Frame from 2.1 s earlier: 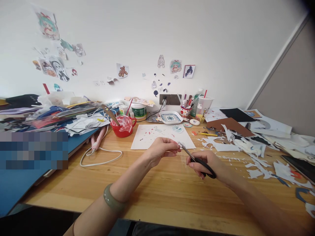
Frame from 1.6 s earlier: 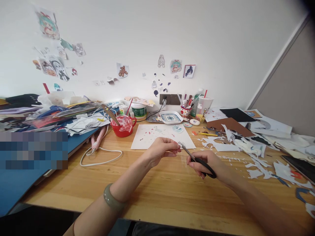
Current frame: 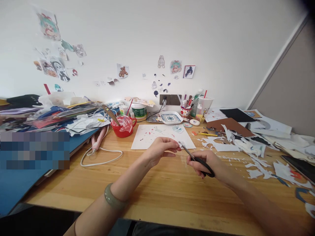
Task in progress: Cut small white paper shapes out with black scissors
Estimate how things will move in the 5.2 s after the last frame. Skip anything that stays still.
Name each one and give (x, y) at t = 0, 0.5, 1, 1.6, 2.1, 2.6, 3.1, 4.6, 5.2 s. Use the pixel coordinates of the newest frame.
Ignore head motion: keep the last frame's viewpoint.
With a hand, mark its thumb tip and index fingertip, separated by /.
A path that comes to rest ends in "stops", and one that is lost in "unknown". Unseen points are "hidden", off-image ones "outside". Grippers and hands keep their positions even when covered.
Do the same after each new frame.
small white paper cutout: (181, 146) (181, 146) (181, 145) (180, 146) (180, 145) (181, 146) (181, 146) (180, 156) (188, 158)
left hand: (180, 144)/(180, 146) (180, 144)/(180, 144) (180, 144)/(179, 144) (178, 143)/(177, 145) (179, 144)/(178, 146) (180, 145)/(179, 147) (181, 145)/(181, 147) (182, 148)/(182, 150) (187, 159)/(187, 160)
right hand: (190, 162)/(190, 166) (190, 161)/(190, 165) (190, 160)/(190, 165) (189, 162)/(190, 167) (189, 163)/(189, 166) (189, 163)/(189, 166) (189, 163)/(189, 165) (189, 152)/(189, 159) (191, 160)/(190, 161)

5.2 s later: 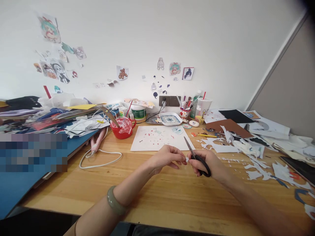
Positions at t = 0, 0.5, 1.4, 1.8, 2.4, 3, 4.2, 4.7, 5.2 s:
small white paper cutout: (187, 159) (187, 161) (188, 158) (188, 158) (189, 159) (189, 159) (180, 156) stops
left hand: (186, 160)/(187, 161) (187, 162)/(187, 163) (188, 161)/(188, 161) (188, 160)/(188, 160) (187, 161)/(188, 161) (188, 161)/(189, 162) (183, 148)/(183, 149) stops
right hand: (190, 162)/(189, 163) (190, 162)/(190, 163) (189, 157)/(190, 161) (189, 157)/(190, 160) (189, 157)/(190, 161) (190, 157)/(190, 161) (186, 163)/(184, 162) stops

